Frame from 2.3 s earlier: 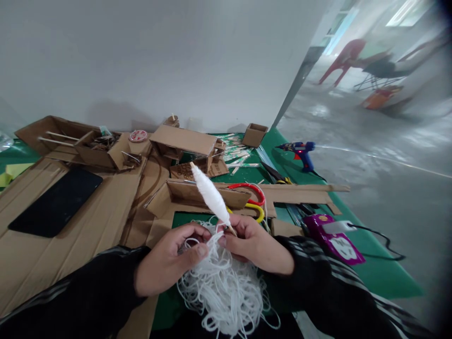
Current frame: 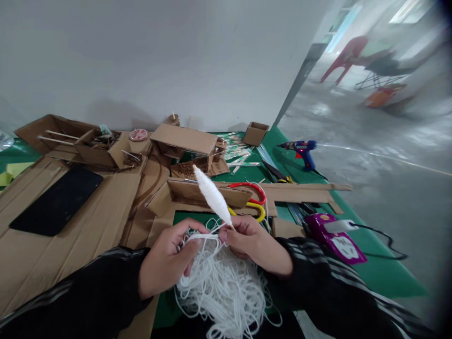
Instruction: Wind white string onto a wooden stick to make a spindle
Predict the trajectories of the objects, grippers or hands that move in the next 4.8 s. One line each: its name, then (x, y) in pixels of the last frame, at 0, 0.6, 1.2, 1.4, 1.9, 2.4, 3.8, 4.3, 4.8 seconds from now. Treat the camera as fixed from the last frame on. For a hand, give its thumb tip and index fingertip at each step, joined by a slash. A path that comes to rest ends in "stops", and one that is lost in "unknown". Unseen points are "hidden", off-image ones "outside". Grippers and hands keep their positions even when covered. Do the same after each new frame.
wooden stick wound with white string: (213, 197) (203, 207) (200, 209) (204, 206) (203, 200) (203, 199) (207, 199) stops
left hand: (204, 234)/(205, 235) (210, 240)/(204, 242) (196, 240)/(191, 243) (202, 232)/(199, 240) (207, 237)/(205, 247) (209, 240)/(206, 245) (211, 247)/(205, 243) (198, 227)/(197, 240) (207, 233)/(198, 250)
right hand: (217, 232)/(224, 242) (209, 254)/(214, 242) (212, 247)/(218, 243) (213, 244)/(220, 241) (216, 228)/(217, 234) (216, 229)/(220, 239) (212, 237)/(215, 236) (212, 237)/(217, 237) (214, 241)/(218, 239)

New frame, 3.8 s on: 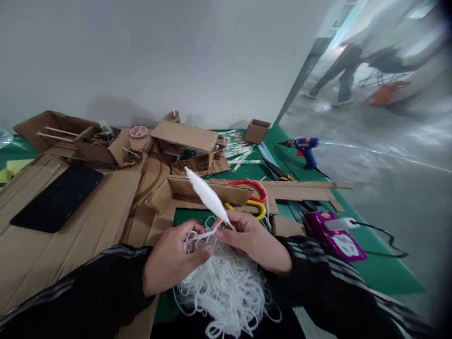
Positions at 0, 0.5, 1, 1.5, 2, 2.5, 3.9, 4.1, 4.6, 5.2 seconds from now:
wooden stick wound with white string: (208, 196) (209, 196) (211, 197) (210, 205) (231, 180) (249, 162) (273, 122) (281, 119) (256, 148) (217, 179)
tangled bundle of white string: (222, 285) (220, 282) (219, 283) (218, 284) (218, 279) (228, 276) (226, 276) (225, 273) (225, 267) (229, 255)
left hand: (211, 244)/(206, 240) (198, 224)/(198, 237) (208, 230)/(198, 247) (202, 220)/(195, 244) (189, 215)/(199, 238) (203, 283)/(223, 276) (218, 241)/(209, 224) (207, 235)/(205, 221) (204, 226)/(197, 233) (214, 208)/(207, 216)
right hand: (213, 234)/(216, 233) (213, 234)/(218, 234) (214, 238)/(219, 236) (214, 243)/(218, 246) (240, 207)/(230, 221) (251, 192)/(240, 207) (272, 165)/(258, 193) (277, 166)/(261, 195) (243, 189)/(232, 195) (220, 218)/(228, 221)

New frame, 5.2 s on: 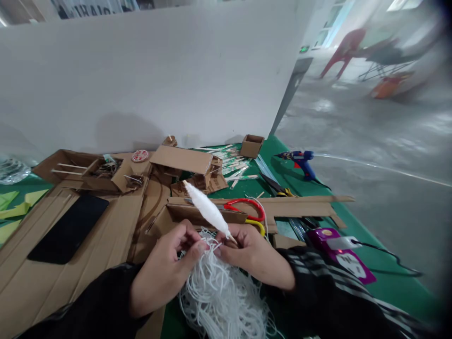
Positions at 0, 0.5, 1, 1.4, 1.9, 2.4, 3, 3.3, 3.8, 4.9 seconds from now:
wooden stick wound with white string: (208, 210) (220, 199) (222, 206) (230, 198) (233, 193) (252, 177) (271, 170) (289, 172) (259, 202) (231, 242)
tangled bundle of white string: (220, 292) (216, 279) (221, 290) (212, 275) (213, 275) (212, 282) (215, 284) (216, 284) (216, 285) (218, 294)
left hand: (206, 241)/(201, 247) (184, 227)/(183, 226) (214, 259)/(214, 251) (190, 222)/(191, 232) (176, 226)/(172, 242) (196, 234)/(195, 239) (199, 238)/(202, 233) (201, 238)/(201, 234) (198, 230)/(196, 232) (205, 242)/(203, 237)
right hand: (211, 253)/(220, 252) (218, 237)/(229, 239) (220, 247)/(229, 248) (224, 236)/(233, 237) (227, 229)/(230, 229) (247, 209)/(237, 220) (256, 207)/(239, 208) (267, 204)/(253, 213) (263, 234)/(270, 259) (256, 247)/(273, 258)

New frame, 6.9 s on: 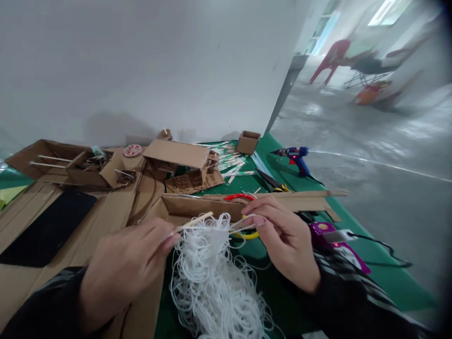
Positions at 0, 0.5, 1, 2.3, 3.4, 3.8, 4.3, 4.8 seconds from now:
wooden stick wound with white string: (159, 239) (157, 237) (154, 234) (199, 198) (182, 215) stops
tangled bundle of white string: (214, 284) (213, 281) (213, 281) (226, 283) (213, 284) stops
right hand: (254, 215)/(245, 229) (266, 237)/(276, 251) (275, 226)/(268, 216) (232, 219)/(236, 227) (228, 224)/(228, 233) (227, 225)/(228, 234) (227, 226)/(227, 231) (228, 226)/(228, 227)

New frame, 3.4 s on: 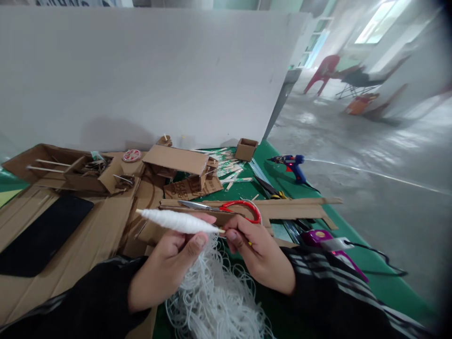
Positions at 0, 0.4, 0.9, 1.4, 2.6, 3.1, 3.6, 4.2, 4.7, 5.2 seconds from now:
wooden stick wound with white string: (181, 222) (181, 224) (184, 222) (182, 223) (173, 233) (168, 241) (170, 233) (170, 230) (176, 231) (178, 226)
left hand: (203, 230)/(209, 220) (207, 231)/(211, 226) (206, 230)/(208, 222) (206, 230)/(209, 222) (212, 240)/(214, 232) (215, 241)/(214, 235) (213, 239)/(211, 230) (212, 238)/(209, 229) stops
right hand: (227, 232)/(226, 241) (226, 233)/(227, 242) (225, 234)/(226, 239) (226, 233)/(227, 235) (229, 236)/(227, 238) (229, 236)/(225, 241) (230, 234)/(229, 235) (232, 234)/(230, 233) (233, 234)/(231, 241) (230, 236)/(230, 235)

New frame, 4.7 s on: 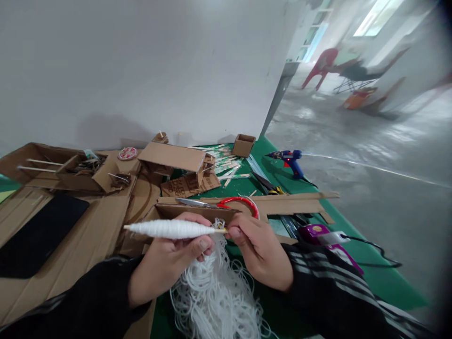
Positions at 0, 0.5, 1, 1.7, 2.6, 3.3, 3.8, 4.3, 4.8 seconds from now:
wooden stick wound with white string: (172, 229) (174, 224) (178, 224) (181, 224) (186, 226) (213, 196) (207, 199) (218, 189) (208, 206)
tangled bundle of white string: (214, 292) (215, 291) (215, 291) (214, 290) (214, 292) (217, 292) (217, 290) (226, 288) (230, 291)
left hand: (209, 237)/(206, 226) (209, 235)/(206, 223) (208, 235)/(205, 222) (208, 233)/(203, 219) (211, 237)/(207, 221) (201, 258)/(210, 247) (204, 256)/(208, 255) (207, 276)/(219, 292) (211, 276)/(220, 287)
right hand: (229, 230)/(228, 238) (227, 232)/(227, 231) (229, 229)/(229, 236) (230, 228)/(228, 235) (221, 237)/(219, 223) (233, 220)/(227, 230) (228, 221)/(227, 228) (237, 210)/(234, 215) (233, 230)/(231, 236)

